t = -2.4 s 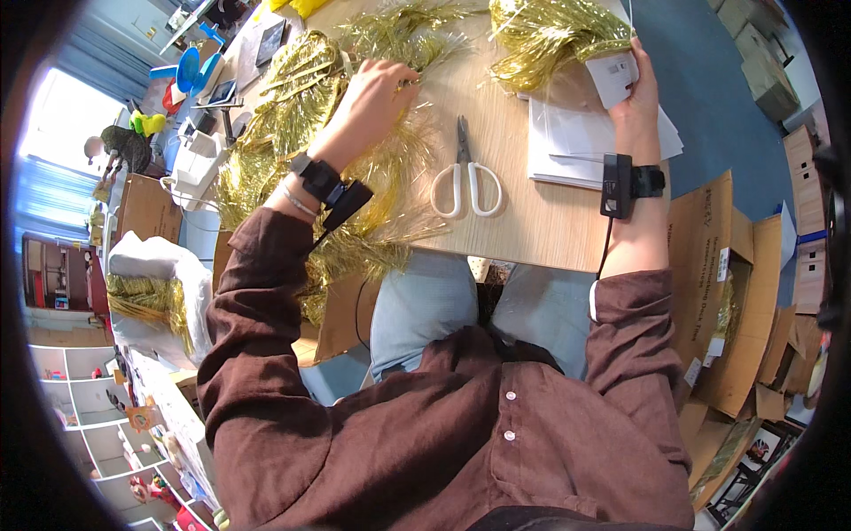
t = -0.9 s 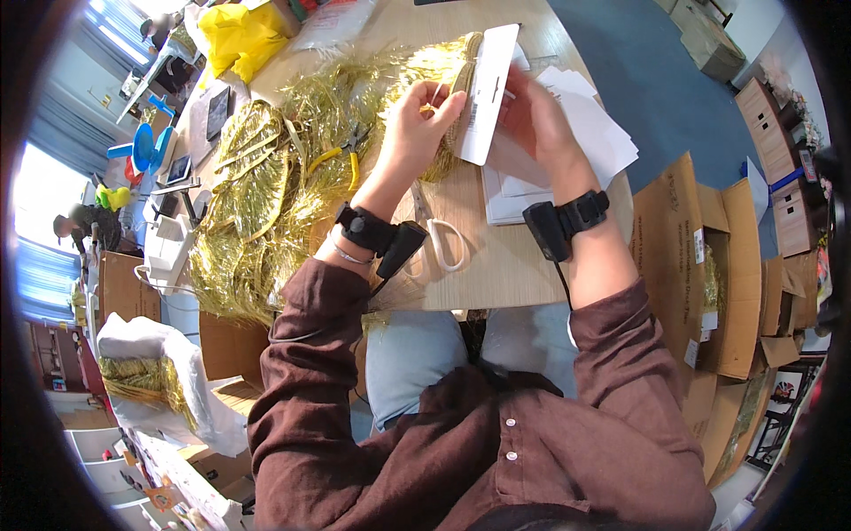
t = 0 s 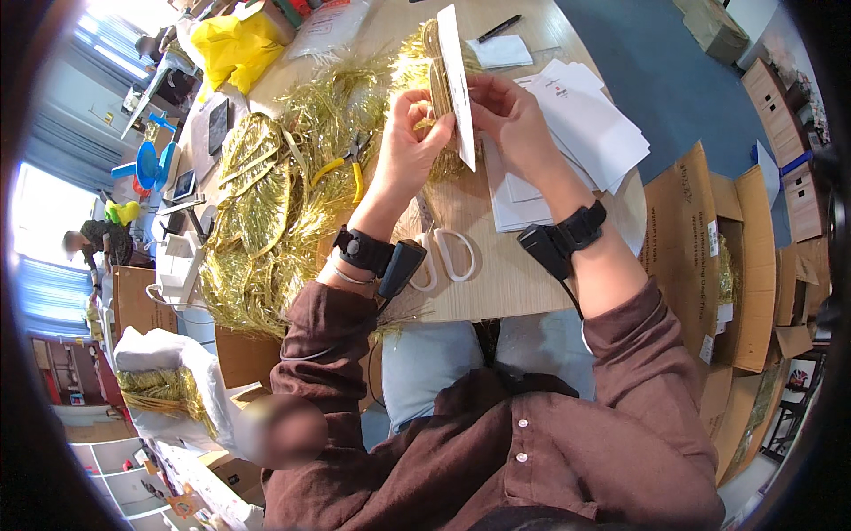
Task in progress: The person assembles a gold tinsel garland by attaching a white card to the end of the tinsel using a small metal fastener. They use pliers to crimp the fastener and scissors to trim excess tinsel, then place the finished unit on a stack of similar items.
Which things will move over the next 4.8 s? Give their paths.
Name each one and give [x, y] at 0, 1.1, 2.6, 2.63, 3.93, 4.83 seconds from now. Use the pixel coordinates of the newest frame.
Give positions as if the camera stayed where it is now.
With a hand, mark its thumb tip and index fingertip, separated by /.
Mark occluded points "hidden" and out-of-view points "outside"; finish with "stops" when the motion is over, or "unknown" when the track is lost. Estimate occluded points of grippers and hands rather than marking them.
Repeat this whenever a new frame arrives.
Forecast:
gold tinsel bundle with white card: [437, 86] [458, 93] [466, 92] [465, 93] [459, 96] [448, 103]
white zip tie: hidden [360, 125] [404, 97] [403, 96] [376, 118] [396, 116]
left hand: [446, 110]/[434, 89] [326, 87]/[335, 86] [420, 104]/[414, 96] [424, 104]/[418, 97] [432, 111]/[425, 109] [441, 111]/[436, 111]
right hand: [460, 100]/[460, 82] [500, 83]/[483, 89] [496, 85]/[480, 87] [496, 85]/[479, 87] [488, 85]/[473, 91] [477, 92]/[460, 95]

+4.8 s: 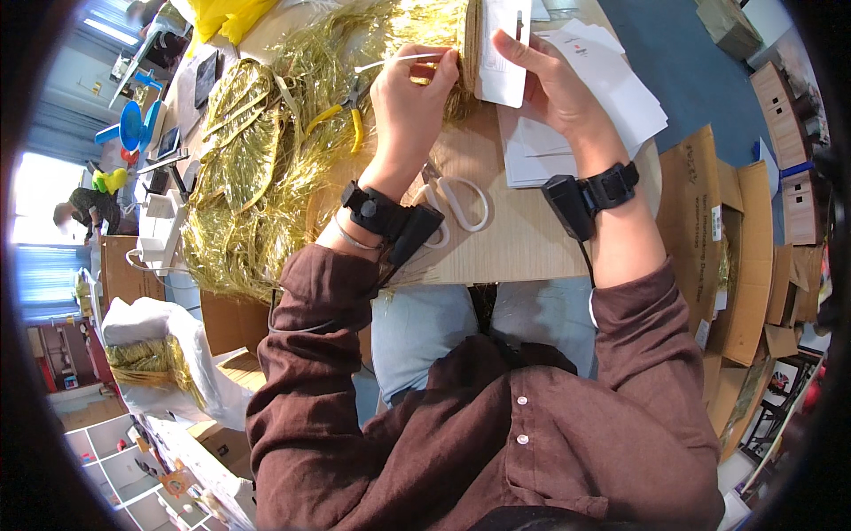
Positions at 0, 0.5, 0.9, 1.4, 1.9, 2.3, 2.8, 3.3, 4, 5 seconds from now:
gold tinsel bundle with white card: [463, 46] [455, 37] [453, 35] [462, 28] [460, 31] [450, 38] [439, 30] [444, 34] [444, 35] [456, 39]
white zip tie: [402, 58] [403, 49] [424, 63] [411, 39] [417, 51] [433, 44] [454, 36] [476, 29] [455, 43] [467, 45]
left hand: [453, 55]/[446, 56] [439, 48]/[441, 56] [441, 46]/[443, 48] [380, 48]/[394, 44] [392, 37]/[396, 49] [442, 48]/[429, 47] [402, 40]/[394, 29] [403, 48]/[410, 37] [406, 46]/[407, 35] [438, 47]/[431, 34]
right hand: [498, 35]/[475, 41] [521, 26]/[477, 29] [513, 28]/[479, 27] [518, 24]/[483, 26] [517, 25]/[477, 24] [491, 37]/[467, 22] [489, 37]/[487, 26] [475, 47]/[471, 32] [478, 61]/[474, 48] [478, 55]/[473, 42]

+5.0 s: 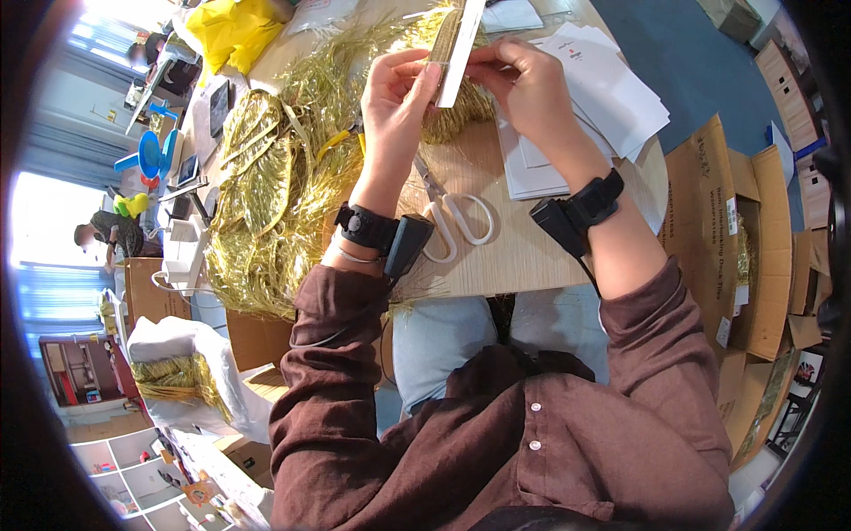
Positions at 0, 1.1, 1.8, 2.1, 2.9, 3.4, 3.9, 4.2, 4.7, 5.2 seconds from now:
gold tinsel bundle with white card: [448, 58] [460, 65] [452, 66] [452, 66] [454, 67] [451, 68] [449, 72] [452, 72] [453, 75] [443, 78]
white zip tie: [460, 62] [472, 76] [470, 70] [473, 74] [478, 74] [477, 74] [469, 74] [468, 73] [483, 87] [476, 88]
left hand: [432, 68]/[425, 56] [463, 79]/[464, 67] [466, 75]/[465, 74] [468, 76]/[466, 75] [470, 78]/[472, 75] [471, 77]/[471, 75] [464, 67]/[465, 83] [457, 63]/[458, 79] [412, 77]/[399, 77] [372, 148]/[337, 125]
right hand: [471, 71]/[465, 59] [486, 77]/[490, 72] [482, 76]/[484, 69] [486, 81]/[485, 72] [485, 83]/[488, 77] [481, 83]/[482, 75] [477, 78]/[479, 72] [478, 81]/[489, 77] stops

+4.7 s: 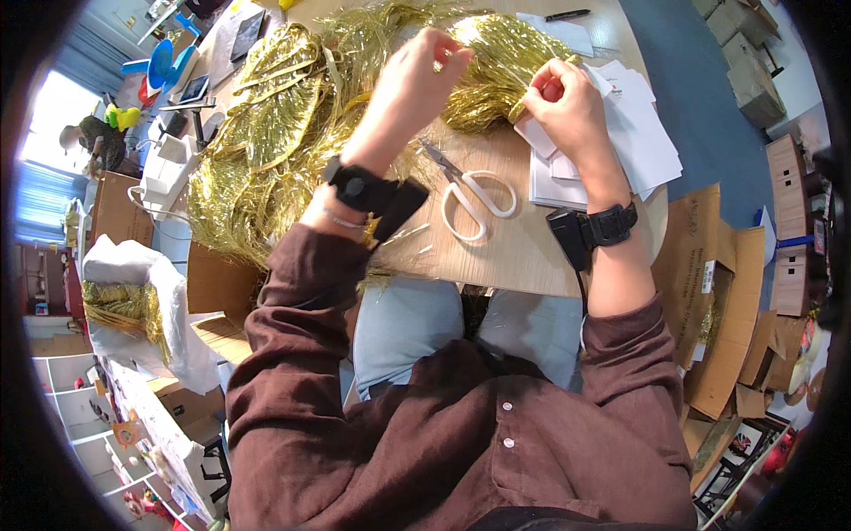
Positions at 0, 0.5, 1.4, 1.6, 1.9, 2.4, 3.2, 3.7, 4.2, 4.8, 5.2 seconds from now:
gold tinsel bundle with white card: [503, 72] [493, 71] [506, 65] [507, 62] [508, 64] [505, 65] [503, 72] [517, 64] [524, 62] [513, 61] [511, 56]
yellow-handled pliers: [387, 97] [387, 97] [462, 117] [475, 112] [473, 111] [470, 113] [416, 108] [379, 107] stops
white-handled scissors: [463, 187] [463, 187] [463, 187] [463, 187] [463, 187] [463, 187] [463, 187] [463, 187] [463, 187] [423, 182] [426, 176]
left hand: [465, 60]/[449, 56] [398, 115]/[369, 83] [479, 91]/[473, 125] [494, 87]/[487, 119] [488, 92]/[482, 120] [473, 90]/[481, 122] [430, 104]/[413, 82] [522, 100]/[509, 88] [495, 138]/[486, 112] [427, 215]/[408, 193] [398, 222]/[390, 194]
right hand: [529, 92]/[540, 90] [528, 88]/[537, 88] [525, 89]/[531, 90] [526, 88]/[531, 88] [525, 89]/[532, 89] [517, 95]/[532, 96] [580, 71]/[600, 59] [597, 54]/[621, 62] [531, 69]/[533, 64] [520, 68]/[529, 58] [522, 64]/[527, 53]

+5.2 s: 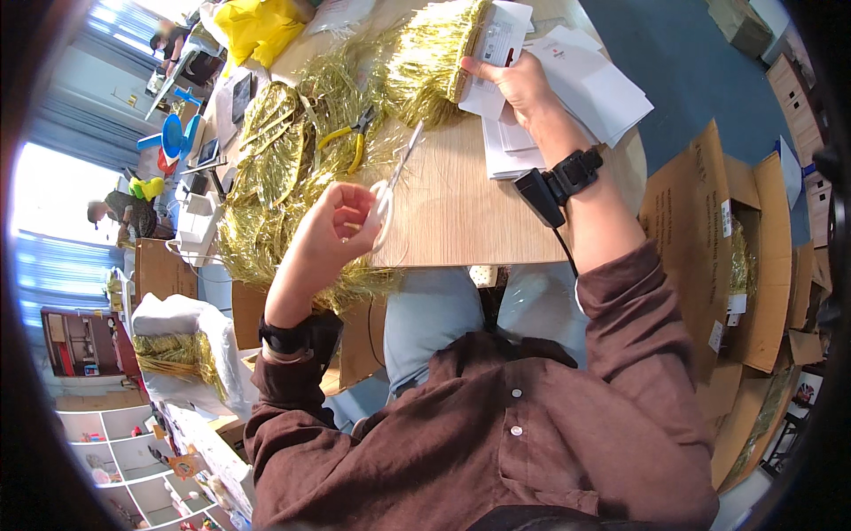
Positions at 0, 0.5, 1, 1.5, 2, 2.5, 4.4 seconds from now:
white-handled scissors: [395, 181] [432, 123] [439, 116] [435, 120] [441, 82] [444, 79] hidden
left hand: [381, 224]/[372, 202] [437, 151]/[417, 161] [440, 142]/[431, 151] [439, 146]/[437, 163] [446, 110]/[426, 123] [448, 104]/[432, 121] [470, 83]/[463, 76]

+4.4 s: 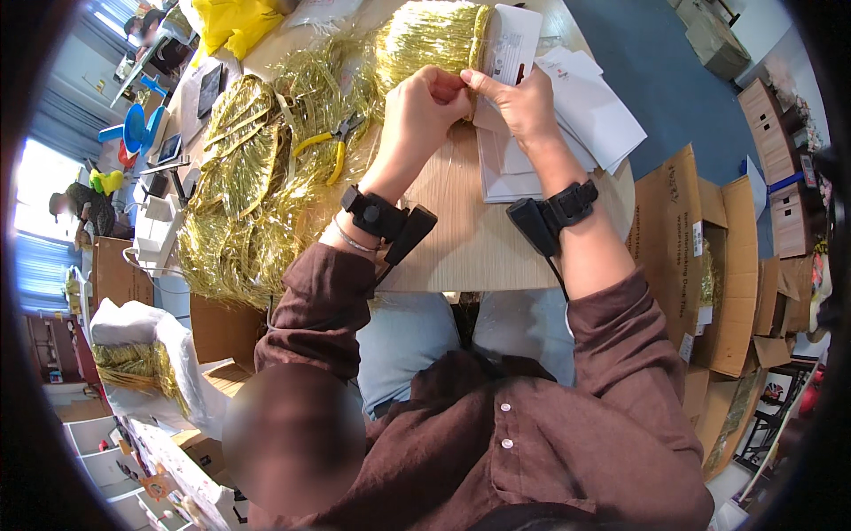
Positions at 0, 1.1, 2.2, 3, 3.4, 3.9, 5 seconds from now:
gold tinsel bundle with white card: [456, 56] [444, 69] [452, 72] [453, 75] [462, 70] [455, 58] [567, 38]
left hand: [466, 96]/[458, 88] [453, 60]/[453, 59] [463, 71]/[444, 44] [457, 75]/[451, 51] [462, 88]/[453, 70] [434, 50]/[436, 36] [437, 67]/[455, 78]
right hand: [466, 75]/[476, 64] [458, 80]/[464, 65] [546, 30]/[468, 44] [472, 66]/[473, 50] [484, 60]/[482, 44] [432, 91]/[447, 45] [636, 41]/[603, 21]

